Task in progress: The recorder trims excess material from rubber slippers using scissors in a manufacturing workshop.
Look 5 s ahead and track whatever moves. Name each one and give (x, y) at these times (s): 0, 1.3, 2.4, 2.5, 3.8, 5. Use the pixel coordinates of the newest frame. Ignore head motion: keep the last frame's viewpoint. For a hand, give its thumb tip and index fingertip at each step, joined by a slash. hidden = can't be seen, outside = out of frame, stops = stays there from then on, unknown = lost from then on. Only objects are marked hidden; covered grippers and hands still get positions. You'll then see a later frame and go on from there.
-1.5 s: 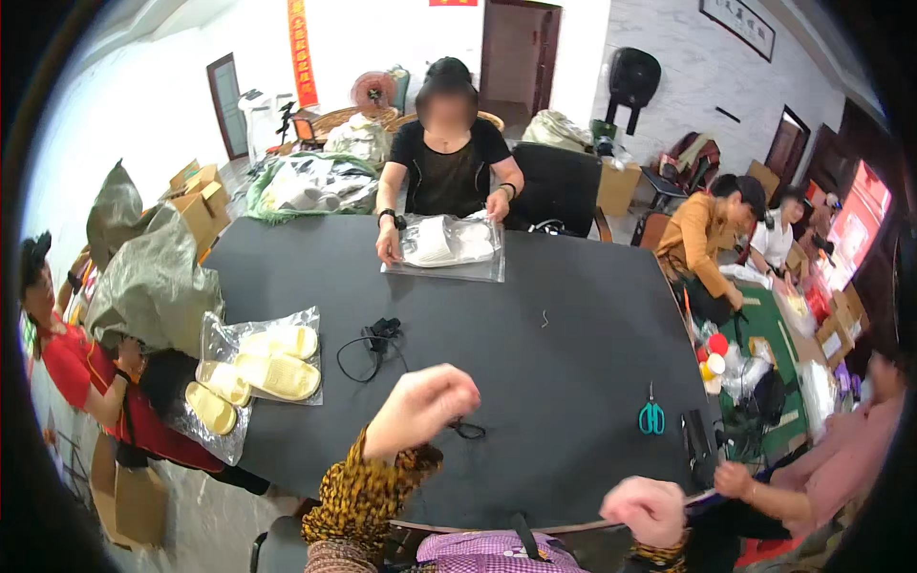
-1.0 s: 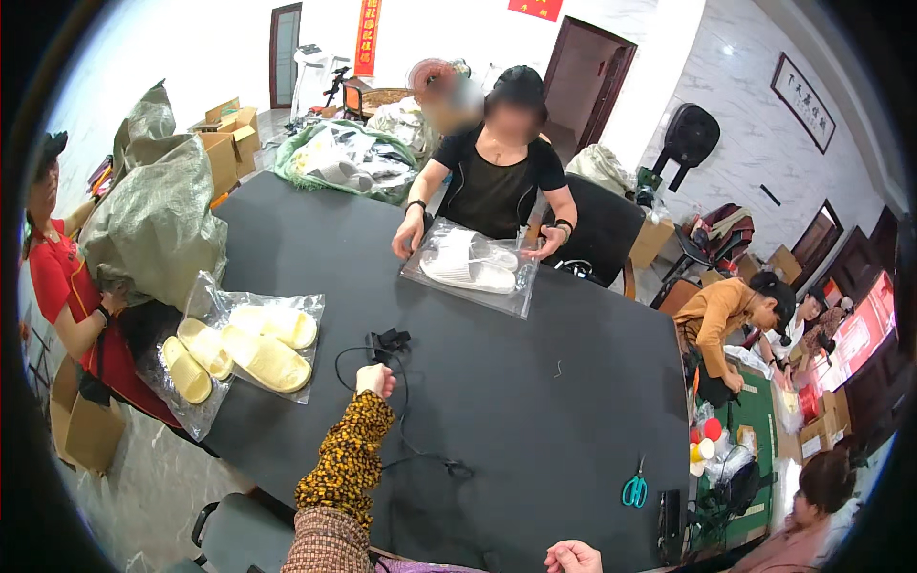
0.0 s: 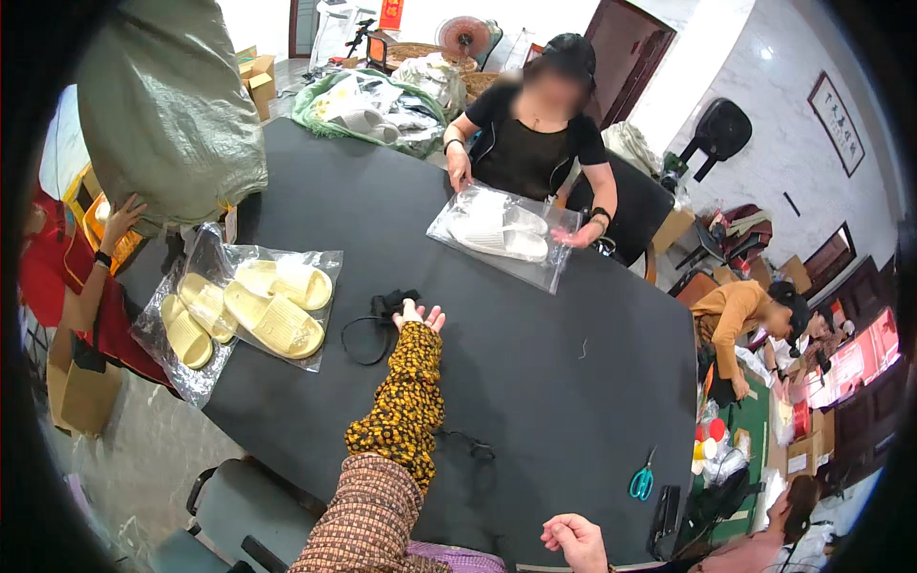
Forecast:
black wrist camera with strap and cable: (393, 304) (399, 303) (635, 449) (635, 456) (659, 502) (594, 480)
left hand: (404, 297)/(401, 310) (412, 293)/(398, 281) (599, 434)/(640, 417) (599, 444)/(642, 425) (558, 492)/(561, 468) (358, 443)/(353, 433)
right hand: (556, 525)/(547, 525) (570, 519)/(561, 519) (605, 466)/(632, 433) (603, 472)/(630, 439) (662, 508)/(659, 507) (579, 498)/(579, 499)

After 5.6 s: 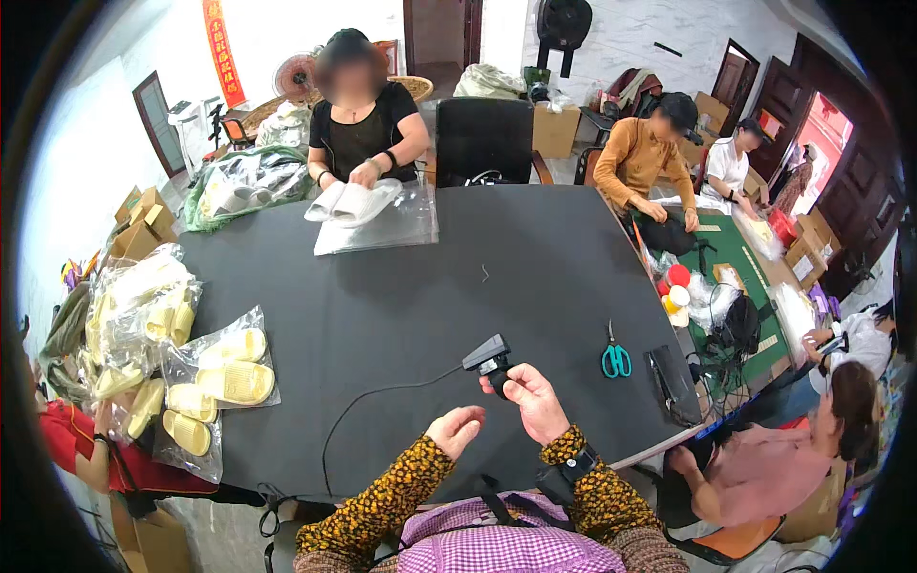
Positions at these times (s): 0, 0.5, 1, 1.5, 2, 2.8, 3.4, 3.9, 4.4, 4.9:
black wrist camera with strap and cable: (490, 357) (488, 360) (491, 372) (490, 378) (477, 369) (488, 382) (498, 404) (496, 421) (499, 412) (497, 397)
left hand: (474, 423)/(479, 411) (476, 397)/(478, 378) (484, 397)/(493, 381) (489, 394)/(496, 377) (483, 391)/(494, 390) (485, 407)/(494, 376) (496, 420)/(505, 410) (477, 392)/(481, 360) (483, 396)/(484, 361) (485, 378)/(495, 348)
right hand: (506, 384)/(503, 382) (508, 388)/(506, 385) (516, 398)/(512, 394) (508, 407)/(504, 399) (498, 406)/(502, 397) (501, 394)/(491, 368) (506, 386)/(499, 366) (522, 385)/(512, 377) (495, 420)/(493, 384) (498, 409)/(494, 375)

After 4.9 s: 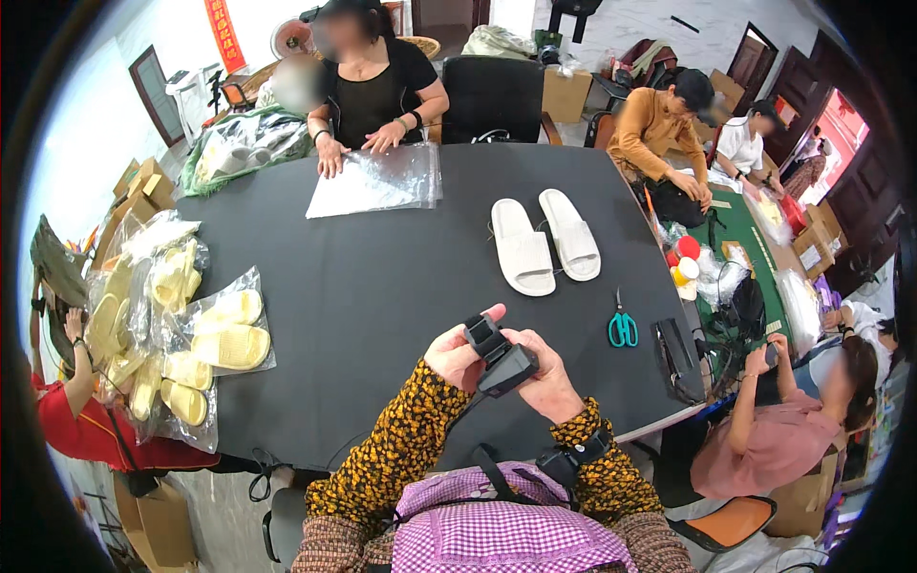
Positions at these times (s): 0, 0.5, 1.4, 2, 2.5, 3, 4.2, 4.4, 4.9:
black wrist camera with strap and cable: (500, 362) (483, 369) (484, 401) (474, 384) (465, 394) (455, 394) (465, 361) (461, 368) (439, 382)
left hand: (489, 341)/(499, 309) (477, 335)/(489, 297) (505, 367)/(481, 294) (464, 343)/(474, 292) (502, 365)/(502, 295) (489, 352)/(510, 302) (487, 365)/(485, 351) (487, 370)/(482, 359) (510, 342)/(510, 332)
right hand: (500, 376)/(498, 338) (489, 394)/(481, 357) (489, 432)/(477, 386) (487, 397)/(489, 362) (480, 412)/(479, 395) (470, 425)/(470, 412) (474, 385)/(471, 377) (465, 399)/(464, 387) (465, 439)/(453, 420)

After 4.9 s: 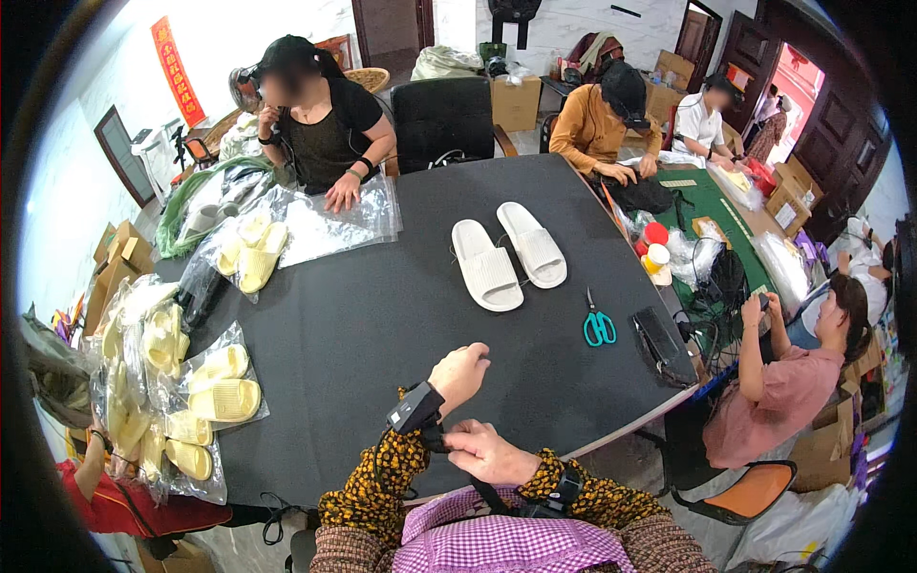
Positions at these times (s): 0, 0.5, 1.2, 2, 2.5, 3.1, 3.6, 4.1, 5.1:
black wrist camera with strap and cable: (417, 410) (461, 479) (453, 514) (438, 469) (441, 411) (414, 431) (442, 426) (450, 419) (434, 381)
left hand: (482, 361)/(482, 351) (549, 430)/(576, 403) (608, 514)/(628, 504) (584, 435)/(600, 431) (478, 321)/(476, 318) (481, 317)/(486, 316) (489, 323)/(489, 321) (473, 324)/(468, 322) (434, 349)/(422, 342)
right hand: (451, 460)/(437, 444) (446, 454)/(434, 451) (479, 465)/(480, 451) (493, 415)/(484, 414) (451, 425)/(452, 404) (440, 422)/(440, 405) (468, 406)/(472, 398) (484, 409)/(478, 403) (398, 423)/(398, 418)

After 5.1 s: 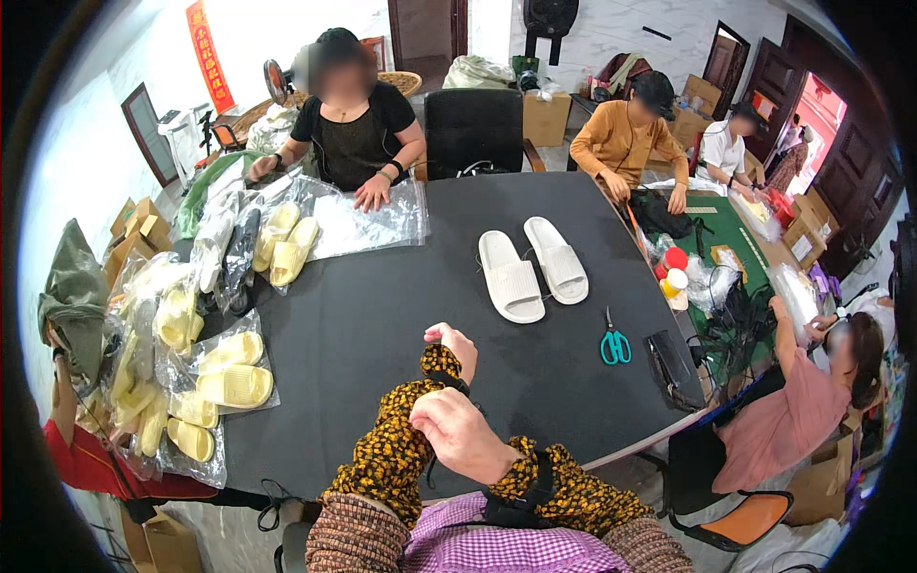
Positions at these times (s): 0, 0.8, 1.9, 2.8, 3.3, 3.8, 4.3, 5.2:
black wrist camera with strap and cable: (450, 385) (450, 400) (440, 461) (370, 392) (391, 421) (392, 405) (410, 377) (375, 414)
left hand: (453, 355)/(441, 346) (446, 346)/(440, 343) (518, 443)/(528, 429) (435, 271)/(442, 265) (447, 284)/(448, 281) (444, 279)/(447, 271) (423, 242)/(425, 235) (410, 251)/(410, 240)
right hand: (418, 423)/(419, 417) (404, 443)/(403, 437) (488, 414)/(484, 413) (454, 421)/(454, 411) (429, 404)/(429, 389) (455, 396)/(460, 390) (433, 388)/(441, 360) (430, 431)/(432, 423)

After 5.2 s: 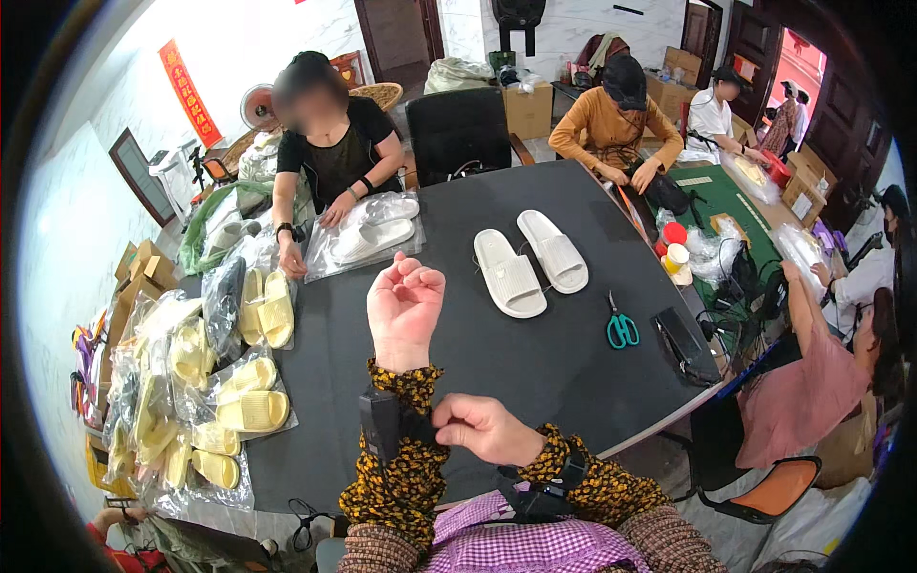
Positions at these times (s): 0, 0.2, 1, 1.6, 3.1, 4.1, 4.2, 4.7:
black wrist camera with strap and cable: (383, 423) (383, 435) (459, 437) hidden (424, 408) (399, 461) (385, 461) (386, 473)
left hand: (400, 262)/(398, 251) (392, 262)/(392, 257) (547, 339)/(546, 330) (402, 351)/(389, 342) (448, 346)/(442, 333) (456, 350)/(468, 349) (415, 334)/(424, 332) (397, 334)/(397, 330)
right hand: (438, 435)/(439, 426) (439, 451)/(440, 442) (551, 345)/(547, 336) (363, 460)/(356, 455) (372, 434)/(366, 430) (497, 358)/(492, 352) (484, 385)/(481, 378) (424, 443)/(424, 430)

